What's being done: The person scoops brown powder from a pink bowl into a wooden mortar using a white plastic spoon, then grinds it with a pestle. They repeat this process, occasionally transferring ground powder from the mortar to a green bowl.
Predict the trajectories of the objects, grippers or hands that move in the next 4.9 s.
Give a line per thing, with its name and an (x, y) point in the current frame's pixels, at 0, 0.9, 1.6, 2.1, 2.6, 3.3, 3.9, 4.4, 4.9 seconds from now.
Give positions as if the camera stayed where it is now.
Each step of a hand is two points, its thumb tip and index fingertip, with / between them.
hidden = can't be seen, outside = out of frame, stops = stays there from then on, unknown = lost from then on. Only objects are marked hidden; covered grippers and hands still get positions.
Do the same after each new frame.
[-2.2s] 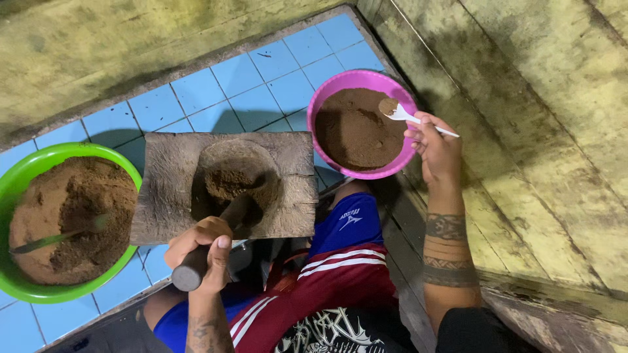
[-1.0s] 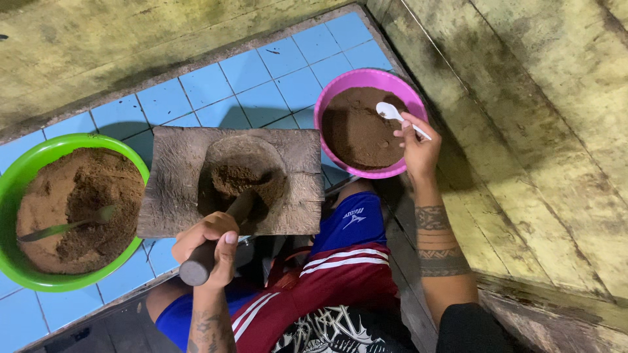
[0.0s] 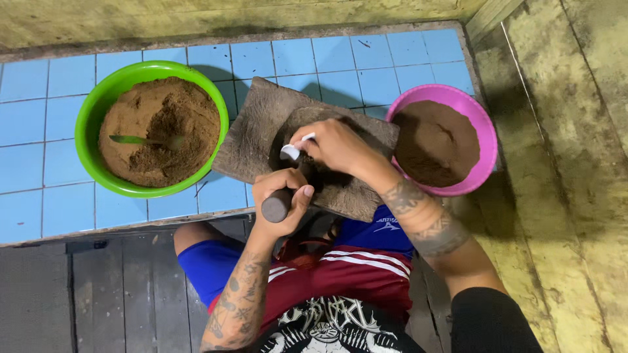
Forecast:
white plastic spoon: (297, 146) (316, 146) (347, 134) (372, 126) (489, 120) (486, 140) (468, 145) (475, 135) (409, 143)
right hand: (295, 146)/(295, 151) (317, 136)/(310, 137) (351, 129)/(343, 126) (382, 121)/(372, 118) (505, 123)/(496, 113) (497, 144)/(493, 136) (474, 148)/(470, 141) (481, 142)/(479, 133) (416, 147)/(418, 141)

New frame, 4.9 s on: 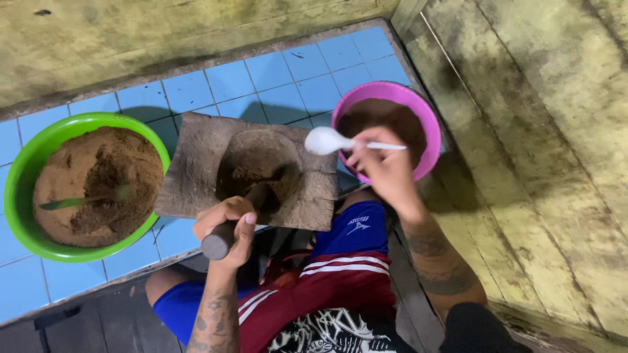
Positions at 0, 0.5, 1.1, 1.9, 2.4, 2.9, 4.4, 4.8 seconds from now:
white plastic spoon: (348, 143) (289, 181) (267, 165) (265, 161) (327, 136) (408, 124) (352, 140) (299, 170)
dark wooden pestle: (234, 224) (233, 223) (233, 222) (232, 224) (231, 223) (230, 228) (231, 226) (215, 212)
left hand: (250, 208)/(247, 228) (252, 207)/(248, 226) (255, 207)/(250, 226) (253, 208)/(247, 226) (248, 209)/(243, 229) (246, 215)/(240, 234) (244, 211)/(242, 230) (217, 197)/(222, 220)
right hand: (355, 146)/(356, 140) (284, 175)/(290, 177) (261, 158)/(261, 161) (272, 155)/(265, 153) (340, 131)/(330, 128) (422, 124)/(414, 118) (367, 142)/(359, 136) (302, 169)/(298, 167)

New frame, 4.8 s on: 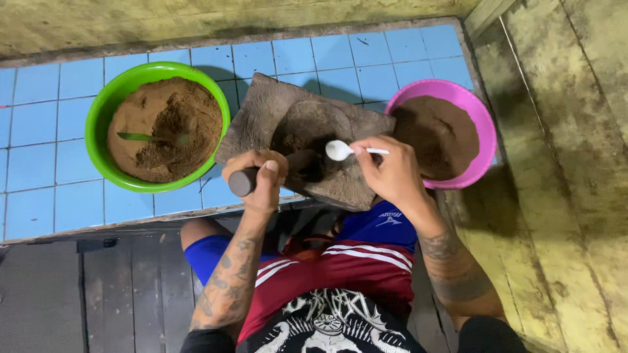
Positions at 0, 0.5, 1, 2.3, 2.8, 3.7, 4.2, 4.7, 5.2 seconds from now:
white plastic spoon: (351, 150) (325, 145) (314, 154) (325, 132) (304, 130) (309, 124) (330, 135) (304, 132) (321, 142)
dark wooden pestle: (271, 171) (249, 184) (251, 192) (278, 176) (280, 173) (275, 173) (279, 164) (284, 169) (286, 165)
left hand: (276, 157)/(274, 180) (257, 182)/(254, 202) (262, 194)/(256, 214) (300, 161)/(293, 183) (305, 160)/(292, 184) (293, 155)/(288, 182) (303, 150)/(291, 171) (311, 154)/(298, 175) (313, 153)/(296, 173)
right hand: (354, 150)/(350, 147) (326, 143)/(324, 142) (320, 149)/(317, 150) (337, 137)/(324, 137) (310, 131)/(299, 130) (312, 121)/(308, 125) (336, 147)/(336, 145) (297, 136)/(287, 146) (328, 149)/(324, 150)

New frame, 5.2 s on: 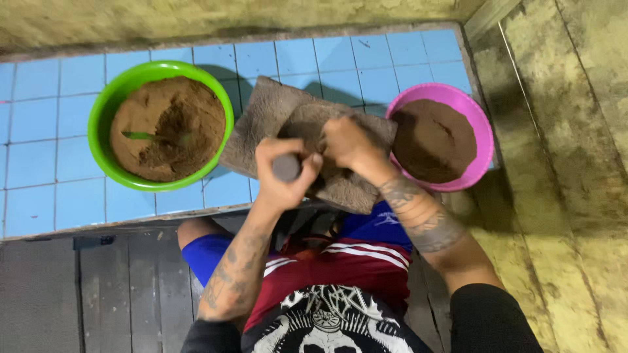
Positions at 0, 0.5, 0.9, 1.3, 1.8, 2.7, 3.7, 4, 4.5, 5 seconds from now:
white plastic spoon: (323, 141) (309, 138) (333, 141) (308, 133) (329, 125) (315, 140) (318, 138) (313, 146) (323, 153) (321, 147)
dark wooden pestle: (290, 166) (279, 175) (294, 171) (289, 181) (291, 178) (287, 176) (296, 183) (297, 183) (295, 169) (293, 186)
left hand: (317, 154)/(300, 173) (302, 159)/(292, 181) (314, 156)/(305, 177) (315, 168)/(303, 191) (314, 160)/(302, 187) (310, 160)/(298, 185) (322, 170)/(306, 192) (323, 168)/(307, 193) (321, 155)/(307, 176) (324, 172)/(307, 198)
right hand: (329, 148)/(326, 149) (307, 137)/(303, 141) (338, 139)/(334, 145) (315, 131)/(309, 137) (343, 124)/(330, 126) (324, 139)/(312, 142) (323, 138)/(317, 143) (306, 147)/(311, 158) (330, 157)/(327, 163) (324, 147)/(317, 157)

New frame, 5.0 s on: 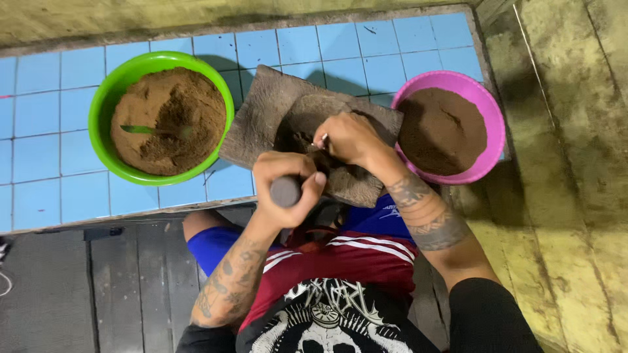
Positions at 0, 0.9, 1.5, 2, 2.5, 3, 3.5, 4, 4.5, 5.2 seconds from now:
white plastic spoon: (322, 141) (328, 129) (316, 141) (324, 143) (310, 134) (335, 114) (323, 113) (322, 128) (323, 139) (348, 129)
dark wooden pestle: (290, 183) (287, 163) (288, 186) (304, 167) (288, 183) (312, 177) (299, 180) (296, 180) (297, 182) (303, 180)
left hand: (323, 169)/(306, 196) (314, 153)/(300, 174) (317, 178)/(300, 202) (331, 152)/(316, 177) (310, 165)/(298, 192) (332, 161)/(320, 186) (325, 166)/(311, 189) (321, 164)/(307, 189) (322, 174)/(303, 201) (328, 178)/(314, 196)
right hand: (326, 141)/(318, 152) (331, 133)/(327, 140) (326, 141)/(312, 149) (326, 146)/(321, 155) (307, 135)/(300, 140) (340, 112)/(339, 121) (330, 110)/(324, 115) (327, 123)/(321, 129) (333, 139)/(323, 144) (361, 131)/(351, 132)

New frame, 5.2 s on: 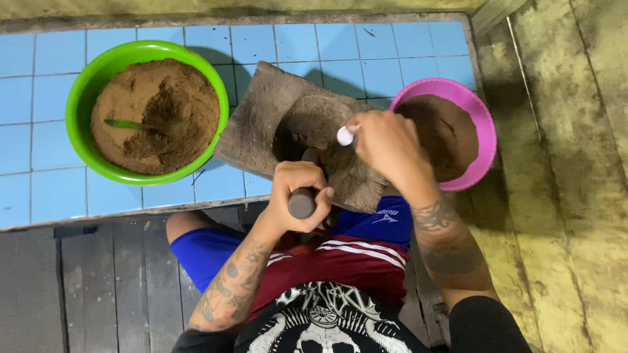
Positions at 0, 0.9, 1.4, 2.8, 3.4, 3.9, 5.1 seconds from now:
white plastic spoon: (348, 133) (318, 125) (352, 129) (471, 136) (355, 131) (314, 131) (332, 127)
dark wooden pestle: (305, 187) (306, 187) (304, 187) (311, 187) (306, 189) (302, 195) (281, 189)
left hand: (332, 186)/(316, 204) (335, 194)/(319, 209) (333, 192)/(316, 207) (332, 192)/(315, 209) (332, 191)/(314, 205) (327, 183)/(314, 203) (309, 180)/(290, 206)
right hand: (362, 136)/(352, 136) (324, 114)/(316, 117) (374, 121)/(362, 120) (473, 149)/(465, 139) (369, 135)/(369, 130) (319, 128)/(313, 125) (329, 134)/(333, 142)

